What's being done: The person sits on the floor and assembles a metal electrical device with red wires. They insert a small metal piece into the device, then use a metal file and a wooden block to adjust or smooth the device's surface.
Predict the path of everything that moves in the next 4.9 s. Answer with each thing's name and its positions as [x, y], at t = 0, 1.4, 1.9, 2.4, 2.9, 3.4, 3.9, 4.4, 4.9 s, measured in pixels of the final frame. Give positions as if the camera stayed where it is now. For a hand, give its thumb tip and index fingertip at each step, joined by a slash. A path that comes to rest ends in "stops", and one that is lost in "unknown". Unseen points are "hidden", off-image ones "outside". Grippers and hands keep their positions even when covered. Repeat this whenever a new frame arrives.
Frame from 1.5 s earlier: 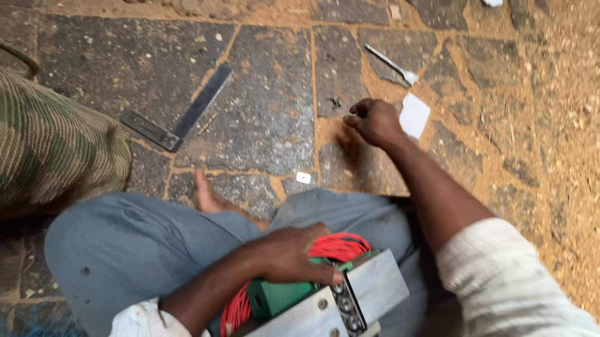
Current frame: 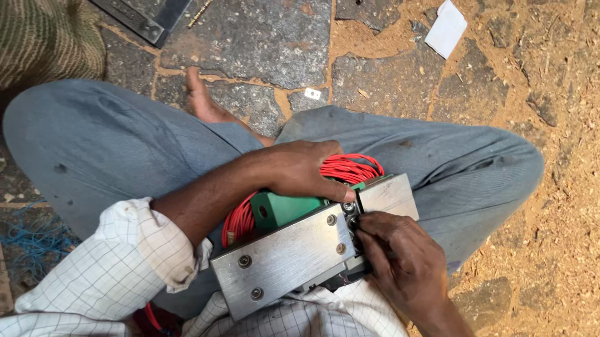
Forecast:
green electric planer with red cord: [309, 239] [303, 234] [301, 226] [299, 220] [299, 218] [300, 217] [301, 212] [298, 214] [299, 226]
small metal bolt: [356, 225] [351, 220] [348, 220] [343, 220] [345, 218] [346, 218] [348, 215] [344, 213] [347, 218]
left hand: [349, 201]/[333, 156] [342, 197]/[327, 162] [339, 197]/[327, 160] [336, 197]/[324, 158] [336, 195]/[324, 157] [337, 195]/[323, 159] [337, 193]/[324, 158] [334, 191]/[322, 160] [337, 192]/[325, 164]
right hand: [364, 234]/[368, 223] [347, 237]/[353, 207] [348, 238]/[351, 212] [347, 231]/[350, 218] [349, 232]/[347, 218] [350, 232]/[347, 217] [354, 230]/[351, 204] [345, 225]/[358, 215] [347, 241]/[359, 216]

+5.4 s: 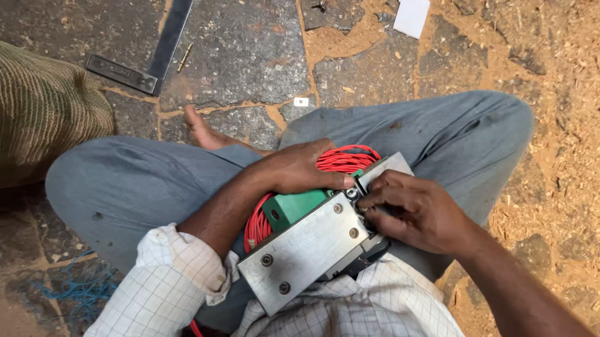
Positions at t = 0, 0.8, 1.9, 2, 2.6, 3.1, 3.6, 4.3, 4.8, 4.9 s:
left hand: [350, 186]/[329, 163] [350, 186]/[334, 162] [354, 187]/[333, 160] [354, 186]/[333, 157] [353, 186]/[334, 161] [353, 185]/[331, 147] [353, 184]/[334, 157] [353, 182]/[333, 151] stops
right hand: [373, 222]/[369, 212] [365, 215]/[375, 206] [365, 212]/[380, 204] [366, 212]/[370, 201] [364, 210]/[379, 206] [364, 209]/[380, 203] [363, 205]/[379, 202] [364, 205]/[380, 199] [366, 210]/[371, 201] [364, 208]/[372, 201]

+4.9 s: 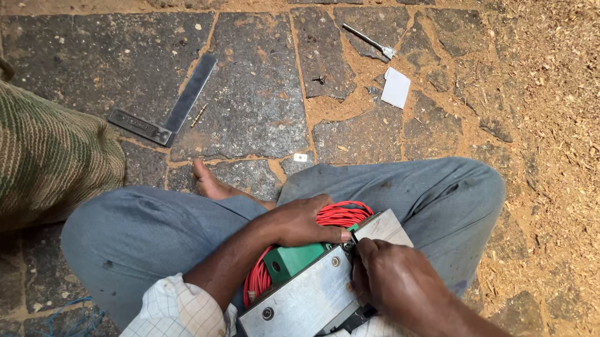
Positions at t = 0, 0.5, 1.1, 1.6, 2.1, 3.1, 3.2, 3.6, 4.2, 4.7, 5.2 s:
small metal bolt: [322, 79] [321, 80] [371, 105] [353, 241] stops
right hand: [357, 267]/[364, 260] [312, 81]/[327, 71] [378, 119]/[376, 113] [364, 255]/[361, 244] [356, 252]/[359, 244] [353, 249]/[351, 233] [353, 246]/[358, 237] [353, 252]/[353, 236] [359, 252]/[356, 234] stops

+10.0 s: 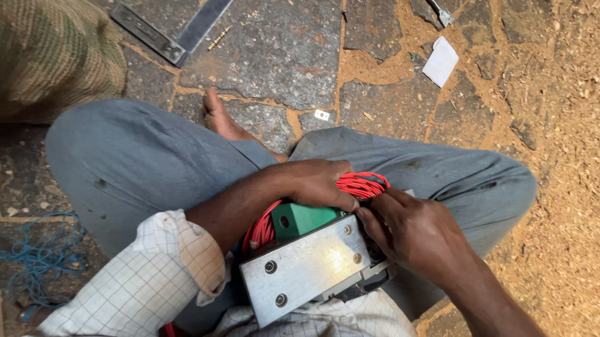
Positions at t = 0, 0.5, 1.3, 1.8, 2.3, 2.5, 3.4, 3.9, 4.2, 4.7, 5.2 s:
green electric planer with red cord: [326, 248] [325, 247] [325, 249] [326, 250] [327, 251] [328, 250] [327, 228] [318, 242] [318, 243] stops
small metal bolt: [344, 16] [344, 16] [344, 16] [344, 16] [344, 16] [344, 16] [345, 8] [363, 142] [379, 255] stops
right hand: [363, 220]/[377, 213] [366, 216]/[376, 210] [365, 224]/[371, 214] [371, 228]/[370, 213] [370, 225]/[372, 211] [371, 224]/[374, 212] outside [408, 109]/[415, 102] [386, 264]/[387, 251] [372, 265]/[376, 253] [369, 265]/[380, 251]

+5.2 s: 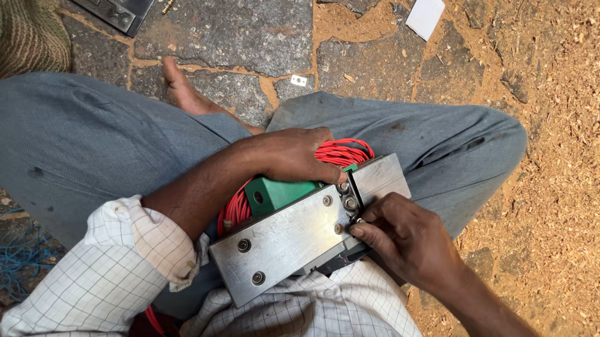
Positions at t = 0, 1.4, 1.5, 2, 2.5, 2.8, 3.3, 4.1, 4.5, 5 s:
right hand: [355, 234]/[366, 219] [362, 234]/[359, 221] [364, 234]/[359, 220] [361, 239]/[359, 218] [361, 238]/[355, 218] [363, 235]/[358, 218] [361, 235]/[361, 219] [364, 234]/[365, 221] [369, 229]/[366, 215] [354, 212]/[375, 217]

